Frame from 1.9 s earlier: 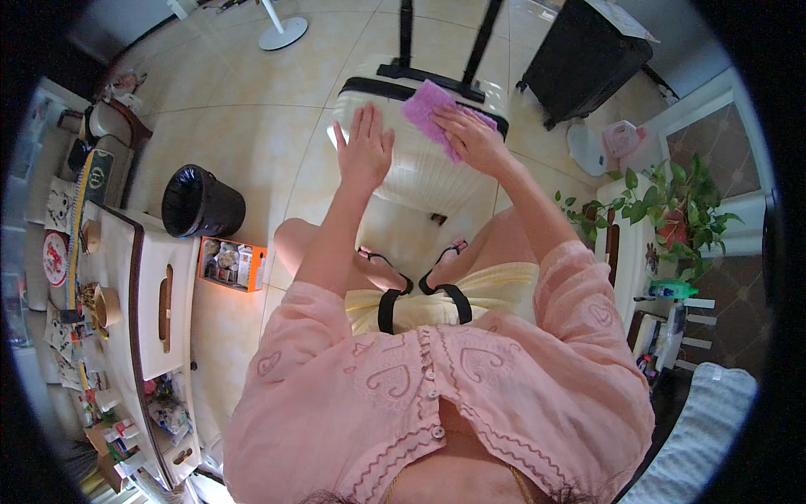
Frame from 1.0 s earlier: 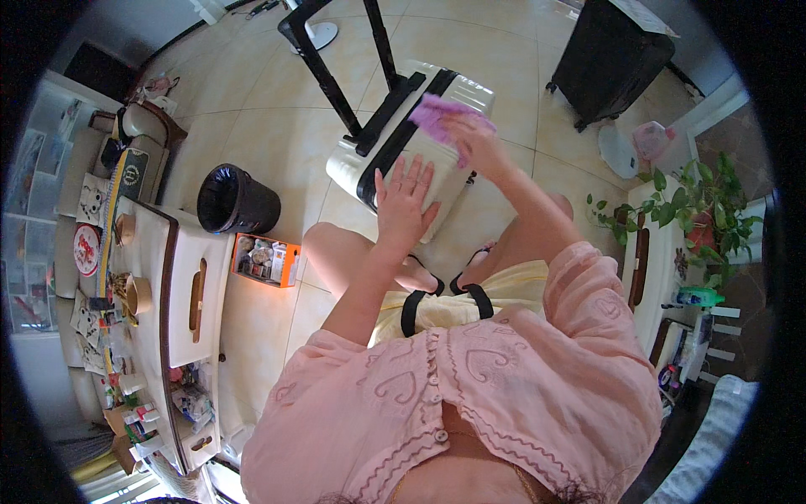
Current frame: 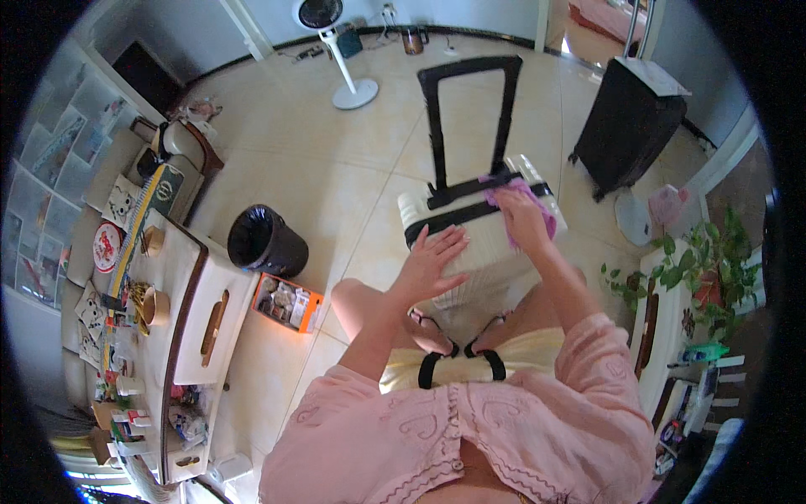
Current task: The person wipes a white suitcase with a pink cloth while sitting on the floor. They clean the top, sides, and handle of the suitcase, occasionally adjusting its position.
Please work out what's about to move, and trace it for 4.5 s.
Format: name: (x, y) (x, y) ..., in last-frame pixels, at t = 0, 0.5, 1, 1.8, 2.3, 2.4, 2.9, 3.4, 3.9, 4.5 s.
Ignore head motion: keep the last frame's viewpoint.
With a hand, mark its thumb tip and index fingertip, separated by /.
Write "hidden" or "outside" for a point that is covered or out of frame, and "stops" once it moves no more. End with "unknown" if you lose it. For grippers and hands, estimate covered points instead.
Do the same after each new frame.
white suitcase with black handle: (479, 239) (485, 230) (467, 218) (463, 210) (466, 210) (468, 208) (486, 179) (492, 154) outside outside
pink cloth: (524, 208) (533, 215) (519, 199) (486, 199) (522, 196) (517, 195) (506, 161) (516, 181) hidden hidden
left hand: (462, 275)/(468, 238) (466, 233)/(464, 205) (445, 215)/(443, 189) (448, 202)/(444, 177) (448, 203)/(446, 178) (451, 199)/(449, 175) (471, 174)/(470, 149) (476, 196)/(479, 173) (358, 101)/(354, 86) (332, 43)/(332, 34)
right hand: (501, 208)/(493, 198) (515, 214)/(507, 200) (514, 220)/(505, 207) (470, 220)/(458, 207) (509, 212)/(502, 198) (502, 210)/(494, 196) (502, 179)/(496, 165) (507, 199)/(502, 184) (380, 101)/(382, 101) (353, 50)/(356, 55)

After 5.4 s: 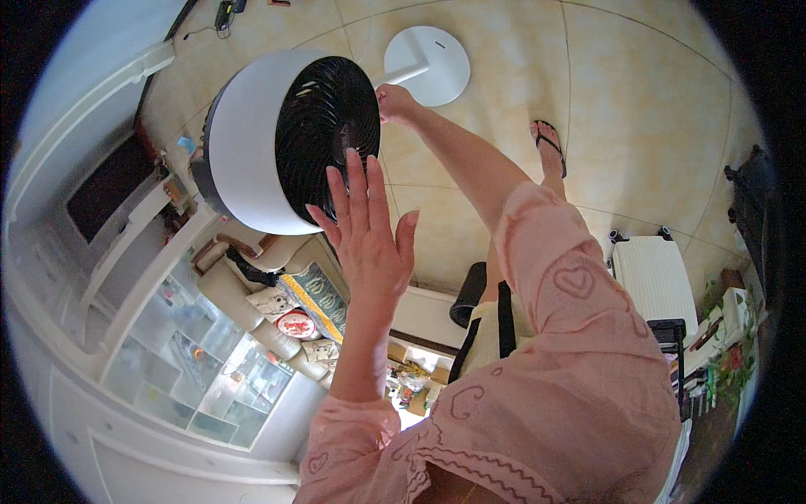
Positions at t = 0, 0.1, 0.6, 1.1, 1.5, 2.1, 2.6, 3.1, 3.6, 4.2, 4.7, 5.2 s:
white pedestal fan: (309, 136) (309, 136) (309, 136) (309, 136) (309, 136) (309, 136) (309, 136) (309, 133) (338, 84) (353, 98) (337, 112) (337, 112)
right hand: (360, 110)/(372, 111) (359, 106)/(370, 114) (362, 111)/(379, 121) (370, 116)/(378, 111) (370, 116)/(376, 119) (372, 118)/(380, 116) (374, 108)/(379, 105) (410, 120)/(418, 130) (467, 156)/(470, 156) (520, 205)/(516, 198) (516, 230)/(512, 223) (562, 319)/(559, 309)

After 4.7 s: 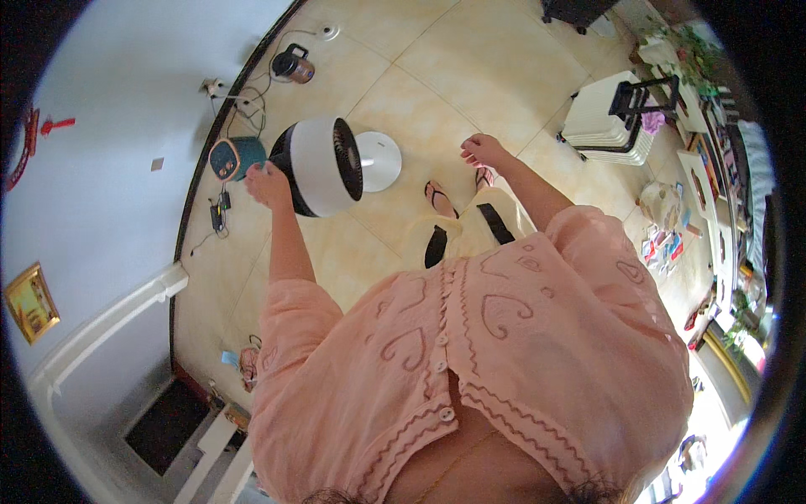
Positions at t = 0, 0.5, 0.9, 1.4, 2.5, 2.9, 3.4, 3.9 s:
white suitcase with black handle: (607, 120) (607, 120) (607, 120) (607, 120) (602, 116) (607, 124) (615, 135) (610, 136)
pink cloth: (652, 121) (652, 121) (652, 121) (652, 121) (644, 121) (652, 136) (654, 156) (662, 145)
left hand: (267, 161)/(261, 166) (509, 154)/(509, 139) (600, 167)/(606, 159) (629, 162)/(631, 155) (632, 143)/(625, 130) (638, 153)/(633, 142) (640, 164)/(638, 158) (632, 160)/(629, 151)
right hand: (462, 144)/(461, 149) (564, 169)/(557, 171) (628, 201)/(622, 200) (665, 190)/(661, 192) (640, 132)/(631, 123) (642, 138)/(637, 132) (643, 164)/(636, 161) (650, 148)/(646, 145)

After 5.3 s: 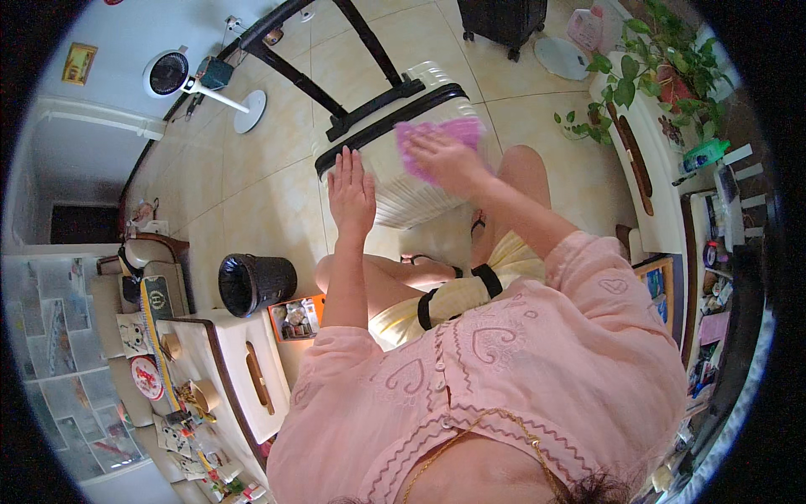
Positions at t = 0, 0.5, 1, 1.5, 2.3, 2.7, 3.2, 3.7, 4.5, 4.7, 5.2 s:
white suitcase with black handle: (403, 149) (401, 149) (399, 149) (397, 149) (399, 155) (409, 161) (408, 152) (405, 155) (402, 157) (406, 156) (379, 159)
pink cloth: (437, 145) (387, 153) (378, 146) (376, 155) (352, 164) (352, 148) (401, 191) (347, 120) (345, 119) (354, 108) (320, 134)
left hand: (367, 175)/(355, 153) (346, 171)/(334, 154) (397, 152)/(378, 131) (400, 163)/(383, 142) (367, 173)/(349, 157) (371, 157)/(349, 143) (398, 181)/(409, 177) (361, 132)/(343, 118) (368, 128)/(353, 114) (371, 122)/(359, 108) (345, 144)/(328, 134)
right hand: (424, 165)/(409, 144) (369, 119)/(367, 102) unknown

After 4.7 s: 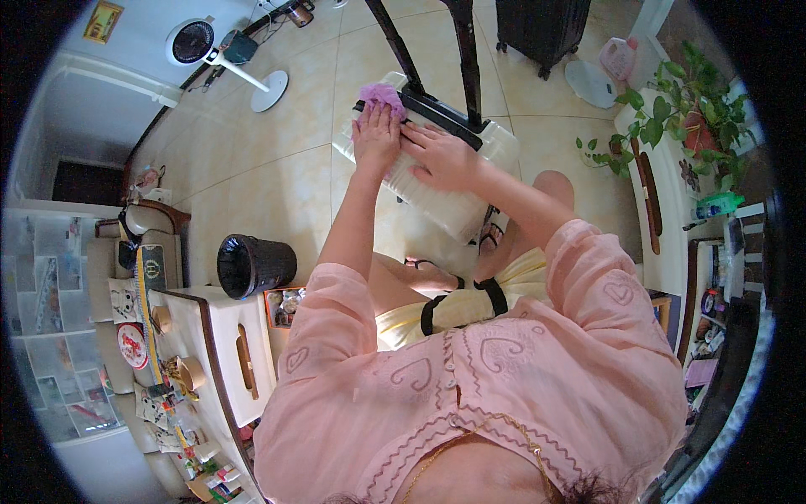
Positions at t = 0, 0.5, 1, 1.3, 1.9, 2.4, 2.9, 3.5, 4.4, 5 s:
white suitcase with black handle: (428, 161) (399, 159) (395, 160) (410, 158) (415, 156) (414, 156) (412, 156) (414, 160) (427, 164) (422, 171)
pink cloth: (380, 105) (342, 125) (386, 123) (405, 124) (474, 109) (446, 137) (465, 97) (443, 137) (459, 45) (420, 96)
left hand: (396, 121)/(385, 104) (366, 140)/(350, 127) (411, 141)/(399, 126) (424, 143)/(418, 130) (423, 152)/(413, 125) unknown
right hand: (415, 168)/(402, 138) (401, 148)/(390, 129) (434, 144)/(427, 118) (455, 121)/(440, 105) (465, 112)/(459, 97) (451, 164)/(441, 152) (448, 129)/(443, 115) (446, 132)/(440, 123) (464, 21)/(460, 25) (412, 75)/(419, 75)

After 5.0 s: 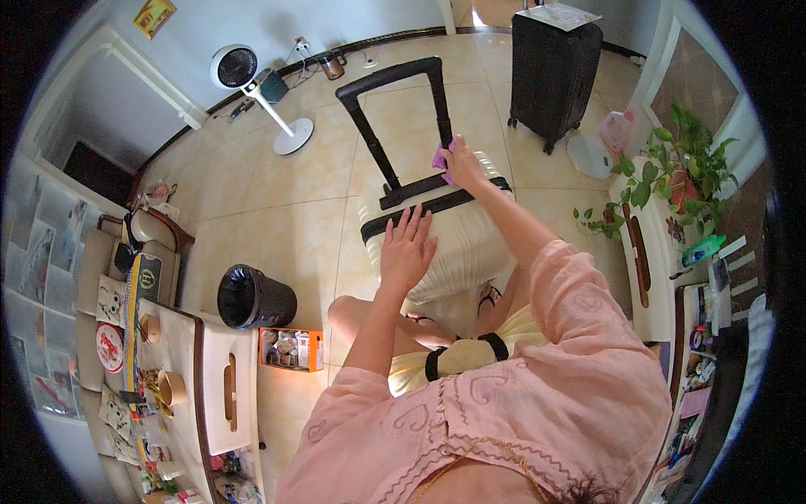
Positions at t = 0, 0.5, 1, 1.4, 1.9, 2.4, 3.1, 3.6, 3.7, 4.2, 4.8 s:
white suitcase with black handle: (437, 229) (452, 229) (452, 232) (454, 234) (447, 234) (442, 244) (450, 239) (443, 247) (447, 243) (447, 235) (454, 228)
pink cloth: (446, 160) (420, 61) (417, 72) (409, 77) (427, 93) (428, 129) (430, 121) (446, 158) (465, 162) (360, 176) (398, 148)
left hand: (432, 240)/(428, 212) (361, 106)/(362, 107) (378, 114)/(386, 126) (384, 118)/(389, 122) (370, 119)/(378, 129) (360, 122)/(369, 135) (371, 121)/(378, 130) (370, 124)/(373, 131) (371, 146)/(365, 145) (327, 171)/(349, 150) (384, 140)/(385, 135)
right hand: (442, 141)/(447, 142) (380, 84)/(375, 66) (411, 81)/(416, 68) (369, 107)/(365, 91) (444, 63)/(430, 76) (437, 106)/(437, 103) (442, 94)/(444, 95) (461, 140)/(452, 142) (480, 140)/(467, 143) (414, 197)/(405, 172) (424, 222)/(418, 191)

